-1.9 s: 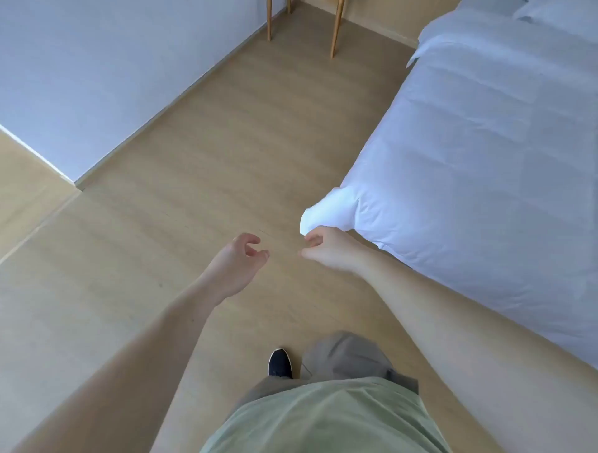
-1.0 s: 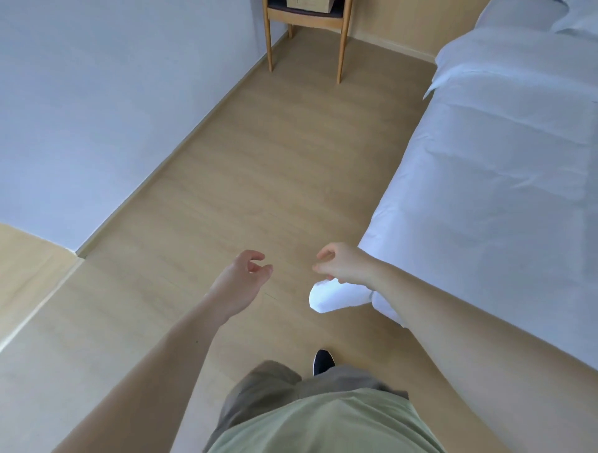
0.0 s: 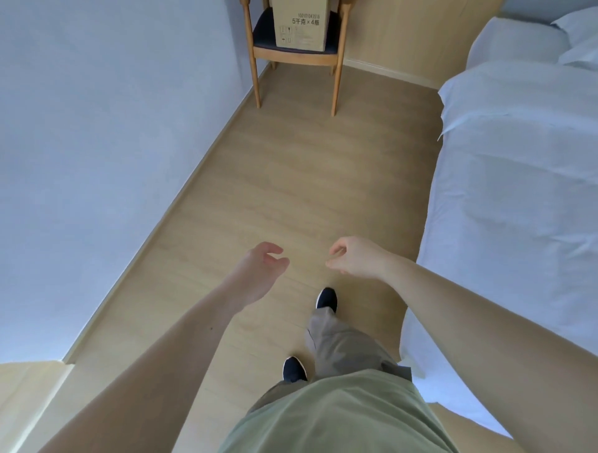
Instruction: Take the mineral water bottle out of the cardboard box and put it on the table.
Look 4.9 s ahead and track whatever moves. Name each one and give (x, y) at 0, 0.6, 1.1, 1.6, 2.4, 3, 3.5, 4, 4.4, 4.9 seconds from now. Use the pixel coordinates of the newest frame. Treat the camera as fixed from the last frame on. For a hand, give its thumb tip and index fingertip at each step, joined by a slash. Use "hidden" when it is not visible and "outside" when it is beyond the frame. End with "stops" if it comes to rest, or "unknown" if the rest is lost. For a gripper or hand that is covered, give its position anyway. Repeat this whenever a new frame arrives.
clear water bottle with green label: hidden hidden hidden hidden hidden hidden outside outside outside (302, 9)
left hand: (286, 258)/(283, 251) (299, 137)/(297, 137) (279, 67)/(279, 70) (273, 19)/(273, 25) outside outside outside outside outside (310, 9)/(301, 19)
right hand: (328, 263)/(331, 255) (333, 145)/(334, 146) (306, 87)/(309, 91) (293, 33)/(295, 38) outside outside outside outside outside outside

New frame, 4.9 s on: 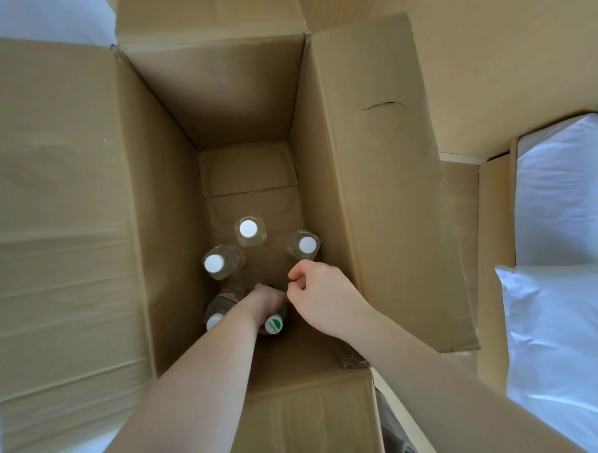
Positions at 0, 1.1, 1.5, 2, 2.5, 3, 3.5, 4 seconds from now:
clear water bottle with green label: (274, 316) (253, 327) (262, 418) outside outside outside outside outside
left hand: (291, 303)/(267, 296) (279, 325)/(255, 289) (286, 406)/(270, 345) outside/(344, 436) outside outside outside outside
right hand: (291, 277)/(288, 267) (285, 305)/(282, 295) (308, 369)/(301, 350) outside/(404, 445) outside outside outside outside

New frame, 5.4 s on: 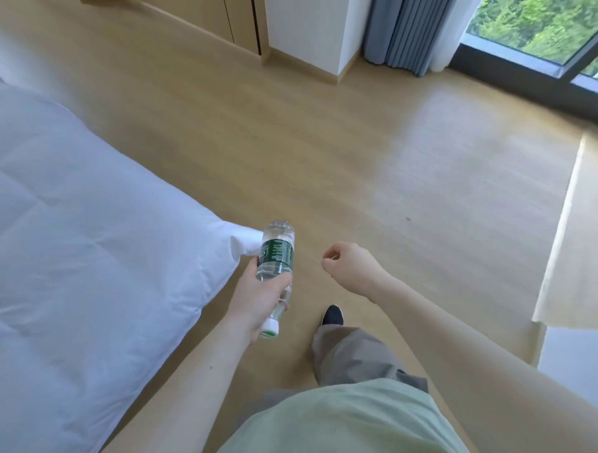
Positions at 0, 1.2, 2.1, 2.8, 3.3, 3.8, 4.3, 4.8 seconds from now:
clear water bottle with green label: (276, 269) (251, 66) outside outside outside outside outside outside
left hand: (289, 279)/(286, 266) (260, 68)/(257, 68) outside outside outside outside outside outside
right hand: (328, 258)/(323, 261) (287, 61)/(286, 69) outside outside outside outside outside outside

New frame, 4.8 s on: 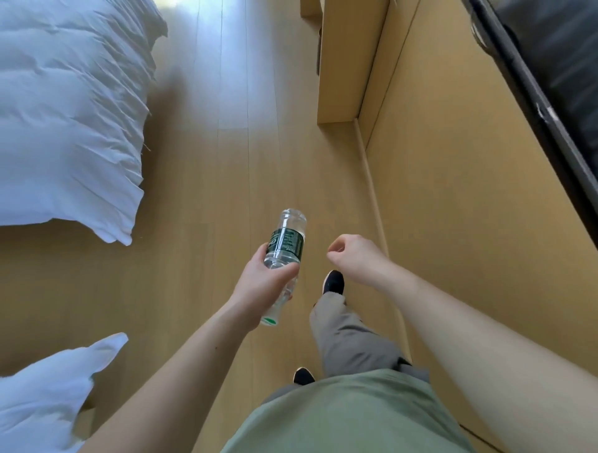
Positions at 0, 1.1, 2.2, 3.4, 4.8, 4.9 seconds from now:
clear water bottle with green label: (283, 259) (274, 62) outside outside outside outside
left hand: (297, 269)/(292, 252) (284, 45)/(274, 48) outside outside outside outside
right hand: (330, 251)/(327, 251) (308, 53)/(306, 59) outside outside outside outside

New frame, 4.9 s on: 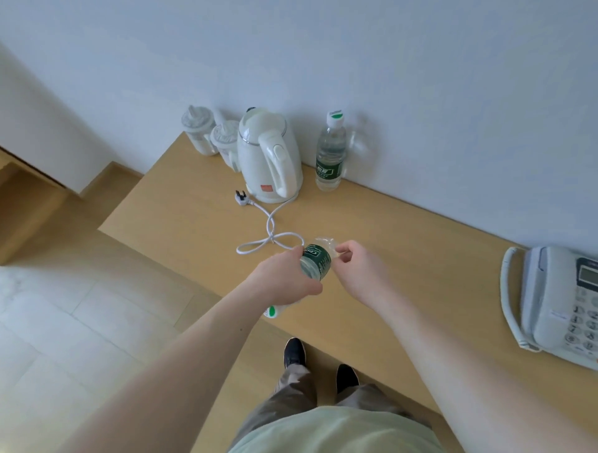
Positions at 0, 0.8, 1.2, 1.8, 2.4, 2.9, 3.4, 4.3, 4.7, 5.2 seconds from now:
clear water bottle with green label: (307, 268) (302, 263) (299, 260) (310, 268) (299, 247) (299, 247) hidden hidden hidden hidden
left hand: (319, 287)/(307, 254) (294, 257)/(301, 244) (301, 265)/(305, 248) (332, 258)/(329, 252) (421, 280)/(424, 274) (481, 324)/(485, 325) (561, 434)/(569, 438) outside outside unknown
right hand: (336, 258)/(334, 248) (352, 249)/(350, 241) (352, 254)/(349, 248) (362, 258)/(359, 251) (432, 296)/(424, 285) (485, 351)/(481, 341) outside outside outside unknown

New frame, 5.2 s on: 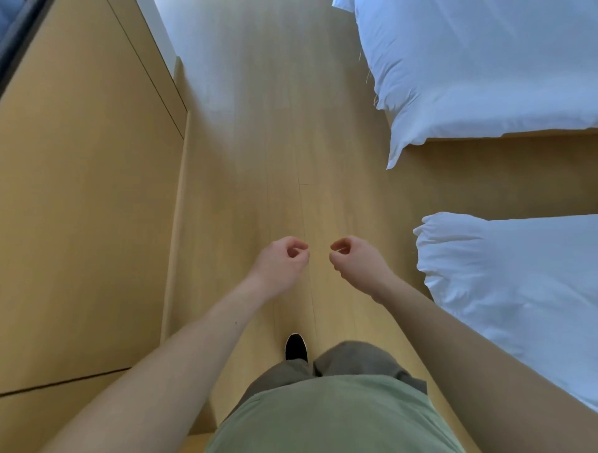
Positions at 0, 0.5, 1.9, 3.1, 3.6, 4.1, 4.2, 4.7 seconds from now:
left hand: (306, 251)/(310, 250) (308, 150)/(311, 151) outside outside outside outside outside outside
right hand: (333, 252)/(332, 246) (327, 153)/(325, 153) outside outside outside outside outside outside

